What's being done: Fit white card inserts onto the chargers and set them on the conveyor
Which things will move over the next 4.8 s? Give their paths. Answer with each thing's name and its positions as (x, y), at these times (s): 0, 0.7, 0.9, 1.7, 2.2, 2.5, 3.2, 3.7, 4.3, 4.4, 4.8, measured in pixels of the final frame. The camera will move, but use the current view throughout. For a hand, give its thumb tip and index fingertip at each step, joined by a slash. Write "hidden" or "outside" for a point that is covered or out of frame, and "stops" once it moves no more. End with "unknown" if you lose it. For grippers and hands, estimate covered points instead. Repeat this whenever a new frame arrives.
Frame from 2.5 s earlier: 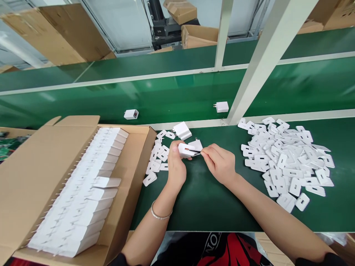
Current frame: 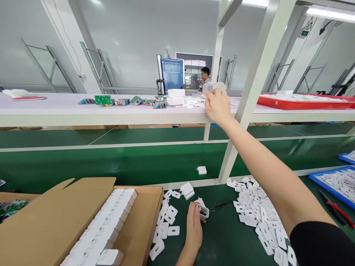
white charger: (202, 212) (190, 208) (191, 208) (189, 207) (194, 210) (197, 209) (197, 209) (202, 208) (203, 209) (202, 208) (202, 205)
white charger: (202, 170) (202, 170) (202, 170) (219, 192) (208, 191) stops
white slotted card insert: hidden hidden hidden hidden (233, 198) (220, 198) (197, 211) (202, 212) (203, 212) (203, 212) hidden
left hand: (197, 205)/(204, 210) (183, 204)/(188, 205) (184, 204)/(189, 205) (184, 204)/(189, 205) (187, 207)/(193, 209) (189, 209)/(197, 209) (192, 208)/(197, 206) (197, 207)/(203, 204) (199, 206)/(205, 206) (198, 206)/(204, 206) (192, 204)/(198, 199)
right hand: (208, 94)/(204, 90) (230, 196)/(229, 191) (233, 182)/(229, 176) (218, 200)/(217, 191) (234, 199)/(233, 197) (218, 199)/(215, 194) (203, 204)/(194, 202) (207, 204)/(199, 204) (206, 204)/(201, 208) (203, 207)/(200, 207) (201, 214)/(202, 199)

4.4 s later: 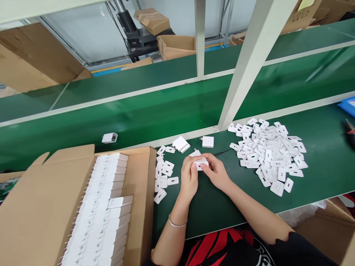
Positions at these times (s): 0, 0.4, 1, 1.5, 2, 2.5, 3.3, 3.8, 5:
white charger: (201, 163) (200, 160) (191, 158) (124, 182) (123, 192) stops
left hand: (195, 163)/(203, 159) (187, 160)/(196, 152) (196, 163)/(184, 145) (131, 183)/(129, 179) (117, 214)/(135, 180) (188, 186)/(178, 180) (181, 174)/(175, 169) (173, 171)/(177, 166) (197, 163)/(196, 153)
right hand: (201, 162)/(199, 160) (199, 170)/(200, 153) (212, 157)/(214, 142) (220, 145)/(220, 139) (222, 144)/(224, 137) (223, 145)/(223, 139) (223, 145)/(223, 140) (224, 145)/(223, 140) (229, 143)/(227, 139)

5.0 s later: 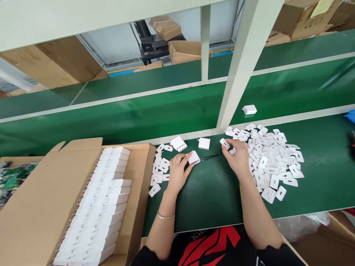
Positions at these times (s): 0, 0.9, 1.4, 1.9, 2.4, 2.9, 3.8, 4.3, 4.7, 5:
white charger: (194, 158) (188, 162) (191, 163) (191, 164) (192, 161) (139, 168) (131, 155) hidden hidden hidden
white charger: (181, 147) (181, 147) (181, 147) (181, 147) (181, 147) (181, 147) (181, 147) (182, 145) (186, 172) (186, 178)
white slotted card insert: (225, 143) (189, 164) (192, 167) (192, 168) hidden hidden hidden hidden hidden hidden
white slotted card insert: hidden hidden hidden hidden hidden hidden hidden hidden (233, 148) (221, 145)
left hand: (192, 163)/(192, 153) (184, 161)/(191, 156) (188, 166)/(193, 159) (187, 164)/(195, 162) (182, 160)/(191, 151) (147, 165)/(141, 159) (148, 152)/(143, 143) (182, 151)/(182, 140) (190, 182)/(188, 160) (192, 192)/(195, 168)
right hand: (224, 146)/(223, 142) (192, 167)/(185, 159) (194, 162)/(190, 159) (191, 164)/(191, 161) (192, 165)/(192, 154) (219, 144)/(221, 138) (227, 145)/(225, 139) (231, 151)/(229, 144) (232, 149)/(228, 143) (223, 147)/(223, 140)

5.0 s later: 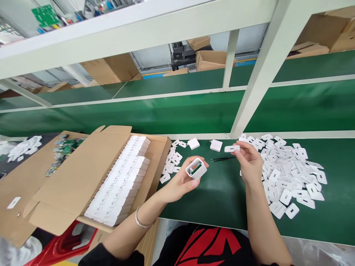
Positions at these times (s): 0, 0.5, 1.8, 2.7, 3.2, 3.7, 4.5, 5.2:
white charger: (196, 168) (198, 175) (201, 168) (200, 164) (183, 168) (147, 155) hidden hidden
white charger: (193, 143) (193, 143) (193, 143) (193, 143) (193, 143) (193, 143) (196, 144) (193, 167)
white slotted card insert: (232, 149) (195, 172) (200, 170) (198, 171) hidden hidden hidden hidden
left hand: (199, 180)/(205, 162) (198, 170)/(206, 168) (197, 167)/(205, 162) (191, 165)/(197, 159) (173, 165)/(174, 154) (149, 154)/(148, 151) (198, 147)/(198, 139) (201, 173)/(198, 159)
right hand: (233, 150)/(235, 144) (202, 173)/(199, 167) (202, 163)/(201, 160) (199, 166)/(200, 161) (205, 164)/(201, 151) (227, 151)/(233, 145) (247, 156)/(246, 148) (240, 154)/(242, 148)

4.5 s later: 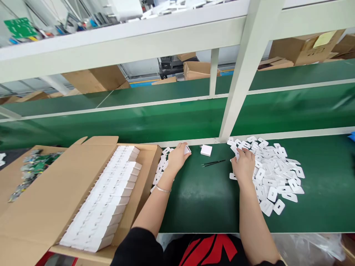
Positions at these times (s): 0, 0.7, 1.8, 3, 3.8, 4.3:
black tweezers: (214, 163) (214, 163) (227, 159) (218, 174) (220, 168) (223, 169)
white charger: (186, 150) (183, 173) (188, 164) (194, 167) stops
left hand: (189, 152)/(188, 144) (192, 178)/(188, 164) (194, 170)/(190, 160) (196, 174)/(195, 164) (197, 175)/(199, 165) (198, 174)/(200, 164)
right hand: (235, 158)/(234, 150) (229, 157)/(231, 151) (219, 156)/(215, 158) (207, 173)/(203, 175) (212, 166)/(207, 167) (214, 166)/(209, 167)

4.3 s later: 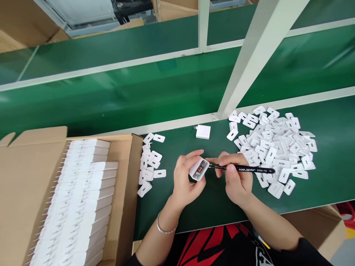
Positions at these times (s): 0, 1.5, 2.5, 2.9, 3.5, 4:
black tweezers: (241, 168) (231, 185) (235, 192) (235, 191) (237, 189) (240, 182)
white charger: (199, 169) (191, 168) (194, 166) (195, 168) (196, 168) (199, 170)
left hand: (199, 169)/(202, 159) (197, 169)/(189, 163) (199, 170)/(192, 155) (196, 170)/(194, 157) (197, 170)/(199, 158) (198, 171)/(204, 159)
right hand: (227, 164)/(219, 167) (219, 187)/(210, 182) (219, 192)/(209, 184) (218, 190)/(208, 186) (219, 188)/(209, 185) (225, 182)/(216, 183)

